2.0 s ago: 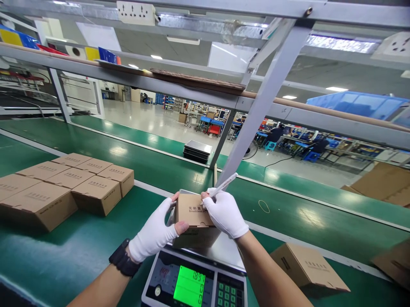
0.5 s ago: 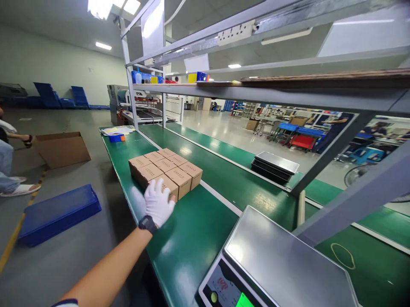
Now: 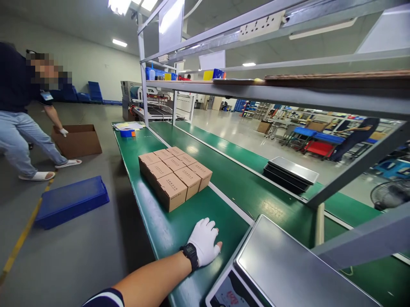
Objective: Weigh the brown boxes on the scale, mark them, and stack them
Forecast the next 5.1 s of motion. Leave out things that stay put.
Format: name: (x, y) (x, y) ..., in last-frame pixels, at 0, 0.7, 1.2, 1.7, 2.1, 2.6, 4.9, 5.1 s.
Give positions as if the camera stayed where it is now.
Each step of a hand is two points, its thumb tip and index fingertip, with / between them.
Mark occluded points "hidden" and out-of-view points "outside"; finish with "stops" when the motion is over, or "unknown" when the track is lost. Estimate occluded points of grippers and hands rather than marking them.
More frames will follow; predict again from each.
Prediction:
brown cardboard box: hidden outside (292, 279) (292, 279) (297, 280) (295, 276) (215, 193) (215, 193)
white marker pen: hidden outside outside outside outside (395, 270) hidden outside
left hand: (221, 244)/(217, 232) (217, 244)/(213, 233) (216, 243)/(213, 233) (221, 253)/(214, 242) (306, 286)/(267, 221) (317, 293)/(280, 230) (216, 232)/(215, 219) (213, 236)/(210, 224)

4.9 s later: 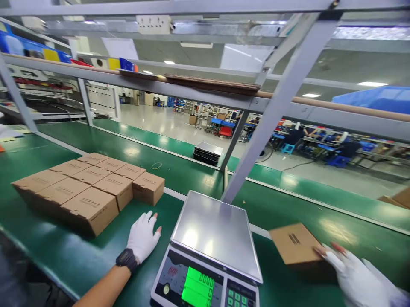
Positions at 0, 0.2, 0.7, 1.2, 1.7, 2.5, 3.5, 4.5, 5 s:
brown cardboard box: (299, 250) (250, 227) (215, 223) (215, 223) (219, 224) (218, 224) (217, 223) (148, 224) (138, 202)
white marker pen: hidden (268, 245) (277, 292) (288, 257) (252, 198) (243, 193) (245, 191) hidden hidden
left hand: (158, 222)/(156, 212) (156, 228)/(153, 219) (155, 229)/(152, 221) (158, 234)/(155, 228) (207, 244)/(208, 224) (206, 241)/(207, 225) (206, 241)/(207, 225) (152, 232)/(142, 217) (156, 224)/(155, 222)
right hand: (312, 242)/(312, 238) (259, 237)/(269, 215) (259, 262)/(258, 258) (265, 247)/(262, 259) (231, 199)/(232, 210) (225, 196)/(225, 206) (229, 197)/(227, 205) unknown

